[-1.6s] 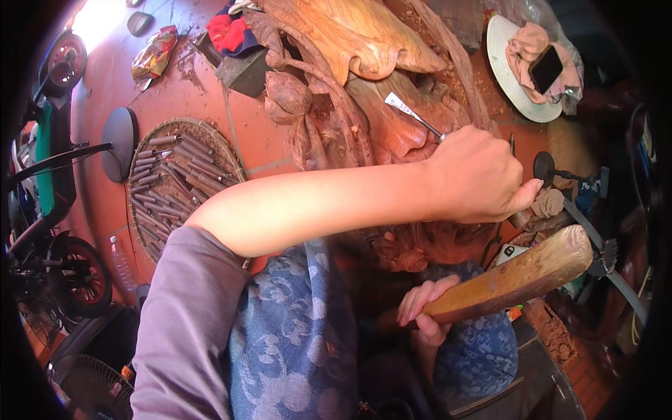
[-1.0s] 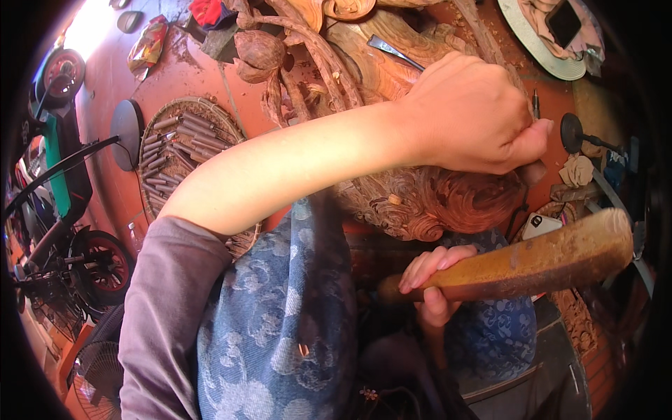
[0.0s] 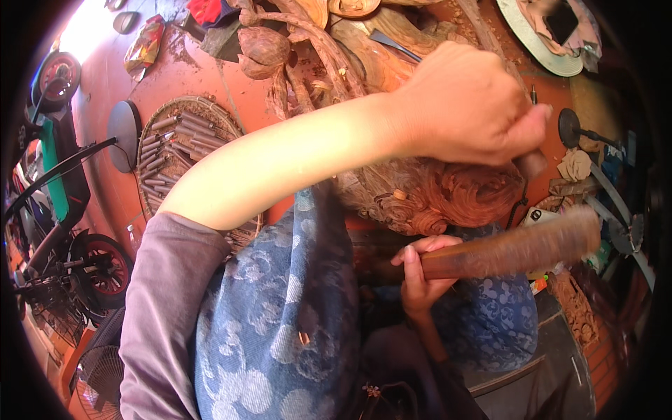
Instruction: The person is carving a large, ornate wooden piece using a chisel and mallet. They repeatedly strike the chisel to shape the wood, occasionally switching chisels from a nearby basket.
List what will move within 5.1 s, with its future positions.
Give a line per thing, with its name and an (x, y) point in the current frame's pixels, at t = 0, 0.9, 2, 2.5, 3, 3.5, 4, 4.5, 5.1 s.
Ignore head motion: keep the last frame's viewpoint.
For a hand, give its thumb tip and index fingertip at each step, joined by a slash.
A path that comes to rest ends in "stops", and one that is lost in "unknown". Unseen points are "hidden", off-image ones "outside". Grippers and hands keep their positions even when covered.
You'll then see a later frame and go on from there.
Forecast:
wood-handled steel chisel: (454, 90) (451, 89) (445, 83) (434, 79) (445, 109) (456, 94) (450, 81) (445, 83) (506, 78)
long wooden club mallet: (494, 255) (494, 251) (479, 226) (476, 270) (490, 253) (481, 233) (479, 238) (465, 205) (497, 237)
left hand: (544, 123)/(484, 122) (533, 118)/(480, 117) (502, 102)/(483, 93) (503, 93)/(462, 102) (520, 136)/(470, 137) (519, 103)/(469, 115) (512, 94)/(469, 96) (513, 89)/(466, 99) (523, 60)/(519, 46)
right hand: (407, 247)/(430, 242) (409, 244)/(428, 243) (390, 251)/(409, 247) (375, 253)/(396, 252) (401, 261)/(422, 250) (385, 254)/(406, 251) (391, 249)/(410, 244) (385, 251)/(402, 245) (415, 251)/(439, 241)

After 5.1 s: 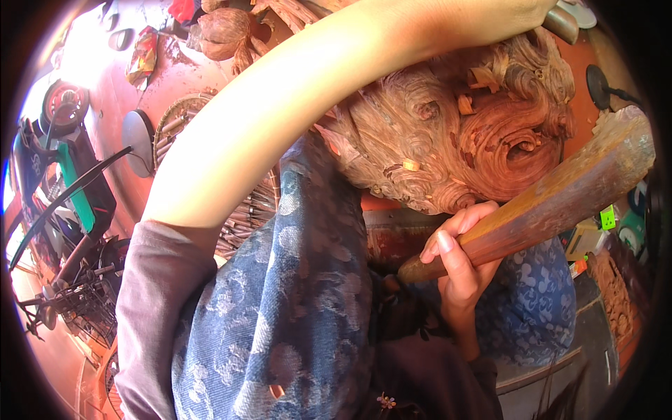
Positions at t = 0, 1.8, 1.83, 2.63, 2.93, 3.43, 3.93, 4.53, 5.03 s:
wood-handled steel chisel: (514, 6) (451, 17) (449, 12) (410, 6) (399, 31) (443, 96) (459, 130) (443, 79) (432, 63)
long wooden club mallet: (536, 213) (544, 221) (543, 218) (505, 218) (478, 189) (587, 273) (641, 274) (617, 206) (612, 215)
left hand: outside (553, 28)/(524, 21) (548, 25)/(523, 16) (524, 13)/(477, 21) (493, 44)/(443, 53) (570, 244)/(476, 187) (550, 298)/(543, 237) (560, 174)/(494, 169) (550, 137)/(491, 139)
right hand: (437, 234)/(465, 221) (450, 248)/(479, 230) (449, 246)/(477, 228) (405, 228)/(422, 230) (400, 222)/(414, 224) (490, 269)/(533, 241) unknown

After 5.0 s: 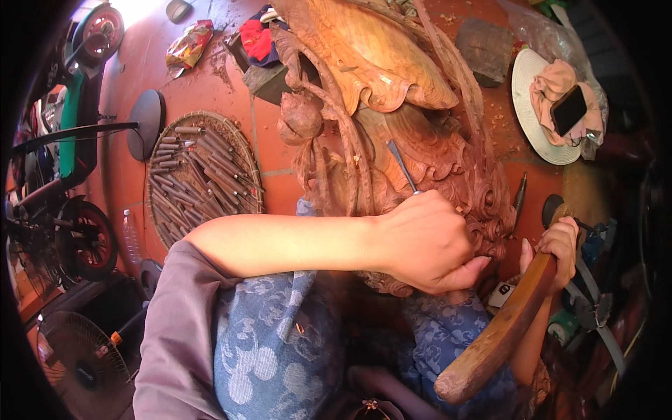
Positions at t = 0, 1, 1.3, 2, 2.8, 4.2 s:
wood-handled steel chisel: (422, 205) (425, 218) (418, 215) (414, 199) (423, 193) (428, 188)
long wooden club mallet: (512, 315) (499, 313) (497, 321) (477, 291) (503, 303) (504, 293)
left hand: (474, 267)/(438, 259) (465, 304)/(431, 276) (463, 283)/(426, 273) (455, 254)/(423, 245) (463, 225)/(430, 222) (470, 225)/(436, 221)
right hand: (533, 233)/(548, 247) (503, 252)/(522, 265) (508, 249)/(528, 261) (520, 238)/(530, 248) (528, 224)/(535, 233) (526, 217)/(533, 224)

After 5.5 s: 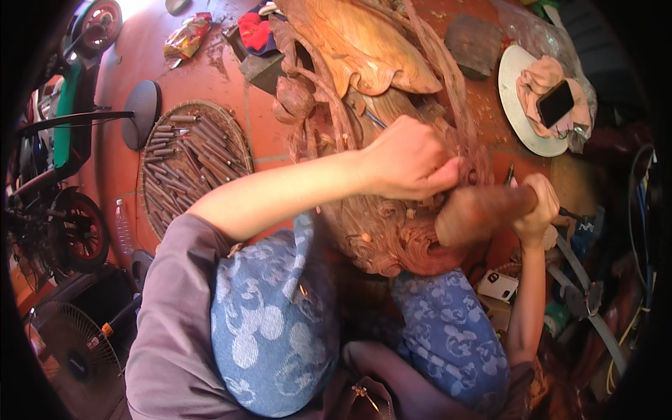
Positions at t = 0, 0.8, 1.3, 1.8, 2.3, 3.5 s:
wood-handled steel chisel: (410, 149) (426, 165) (426, 155) (433, 147) (423, 145) (290, 82)
long wooden club mallet: (496, 206) (517, 261) (491, 237) (515, 251) (508, 239) (412, 292)
left hand: (452, 167)/(423, 167) (484, 203)/(440, 201) (475, 183)/(432, 183) (479, 170)/(439, 168) (470, 161)/(435, 159) (257, 71)/(273, 10)
right hand: (515, 178)/(523, 184) (515, 192)/(527, 197) (512, 189)/(523, 195) (517, 175)/(527, 182) (519, 172)/(527, 175) (452, 269)/(468, 256)

